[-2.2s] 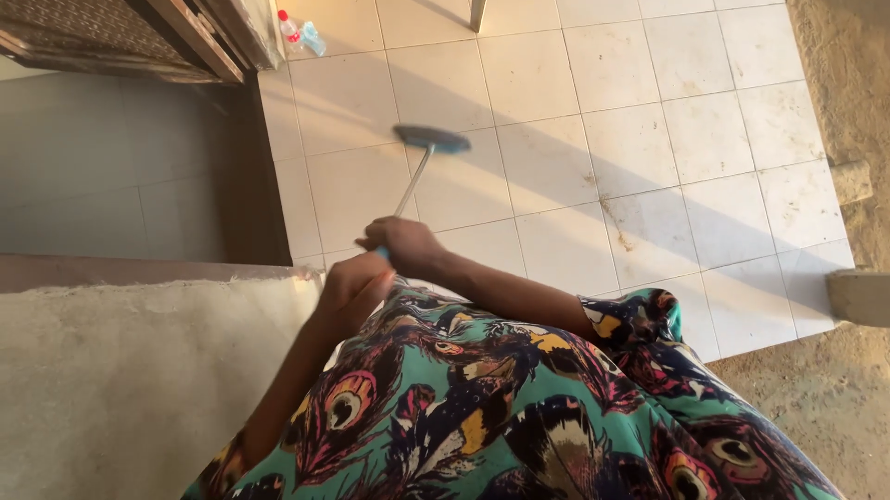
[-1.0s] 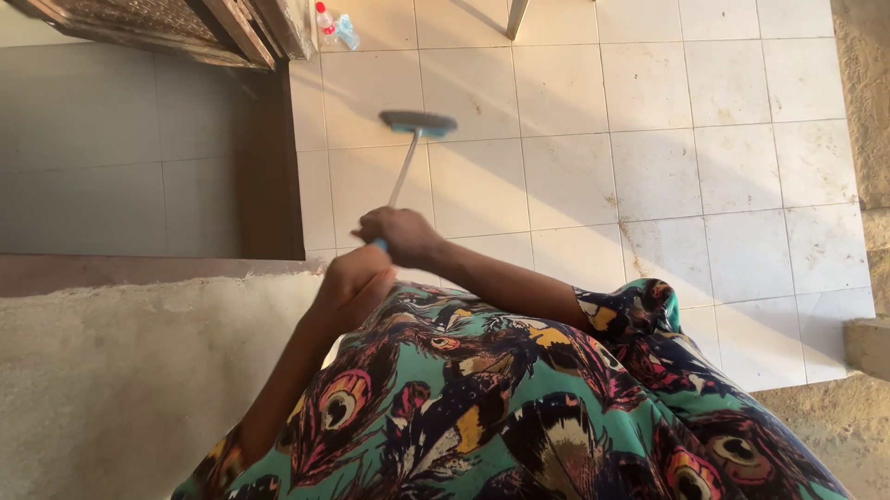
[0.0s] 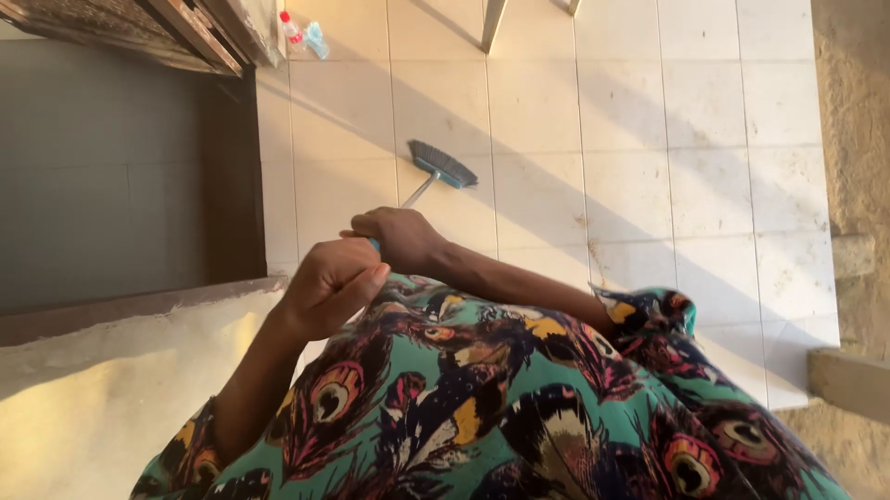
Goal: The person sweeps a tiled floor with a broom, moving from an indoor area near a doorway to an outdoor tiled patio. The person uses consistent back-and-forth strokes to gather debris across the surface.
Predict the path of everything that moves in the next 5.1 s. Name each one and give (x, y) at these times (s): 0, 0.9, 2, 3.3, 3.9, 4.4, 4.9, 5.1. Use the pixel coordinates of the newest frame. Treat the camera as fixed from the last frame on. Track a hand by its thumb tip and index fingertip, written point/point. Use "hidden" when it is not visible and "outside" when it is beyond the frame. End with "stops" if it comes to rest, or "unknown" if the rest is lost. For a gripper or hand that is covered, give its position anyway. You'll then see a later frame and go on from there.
blue broom with silver handle: (427, 183) (456, 168) (274, 55) (443, 14) outside outside outside outside
left hand: (379, 271)/(349, 292) (431, 249)/(405, 275) (85, 87)/(77, 132) (366, 90)/(334, 97) outside/(361, 10) outside outside outside
right hand: (363, 243)/(373, 241) (390, 228)/(411, 230) (195, 150)/(188, 142) (370, 82)/(384, 92) (391, 48)/(405, 50) (464, 7)/(480, 23) (469, 32)/(475, 37) (482, 13)/(479, 19)

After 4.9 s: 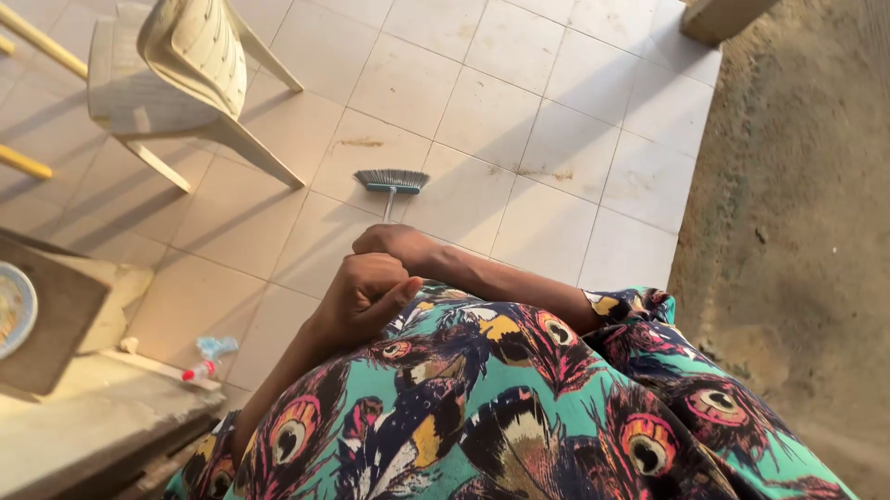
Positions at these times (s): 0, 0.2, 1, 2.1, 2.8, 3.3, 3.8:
blue broom with silver handle: (391, 197) (365, 190) (374, 299) (427, 346) (398, 405) (410, 371) (401, 393)
left hand: (415, 285)/(377, 302) (378, 288)/(344, 304) (376, 411)/(344, 406) (474, 489)/(436, 480) outside outside outside
right hand: (369, 270)/(373, 264) (346, 242)/(347, 244) (373, 320)/(366, 306) (425, 363)/(430, 370) (417, 408)/(413, 375) (430, 418)/(416, 408) (419, 427)/(425, 384)

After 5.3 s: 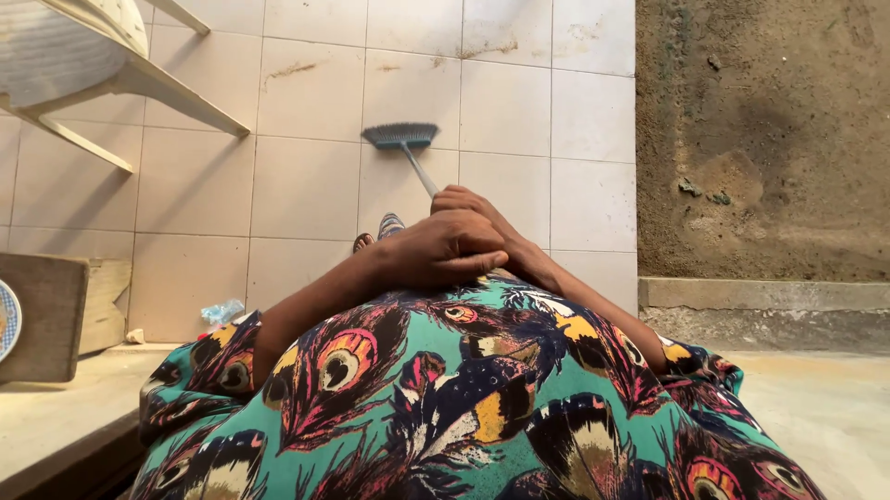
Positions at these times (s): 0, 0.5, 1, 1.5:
blue broom with silver handle: (413, 161) (420, 129) (422, 141) (409, 44)
left hand: (503, 262)/(482, 269) (523, 250)/(489, 245) (504, 251)/(496, 258) (468, 149)/(463, 149)
right hand: (444, 228)/(450, 222) (439, 201)/(452, 197) (431, 216)/(444, 211) (408, 126)/(416, 125)

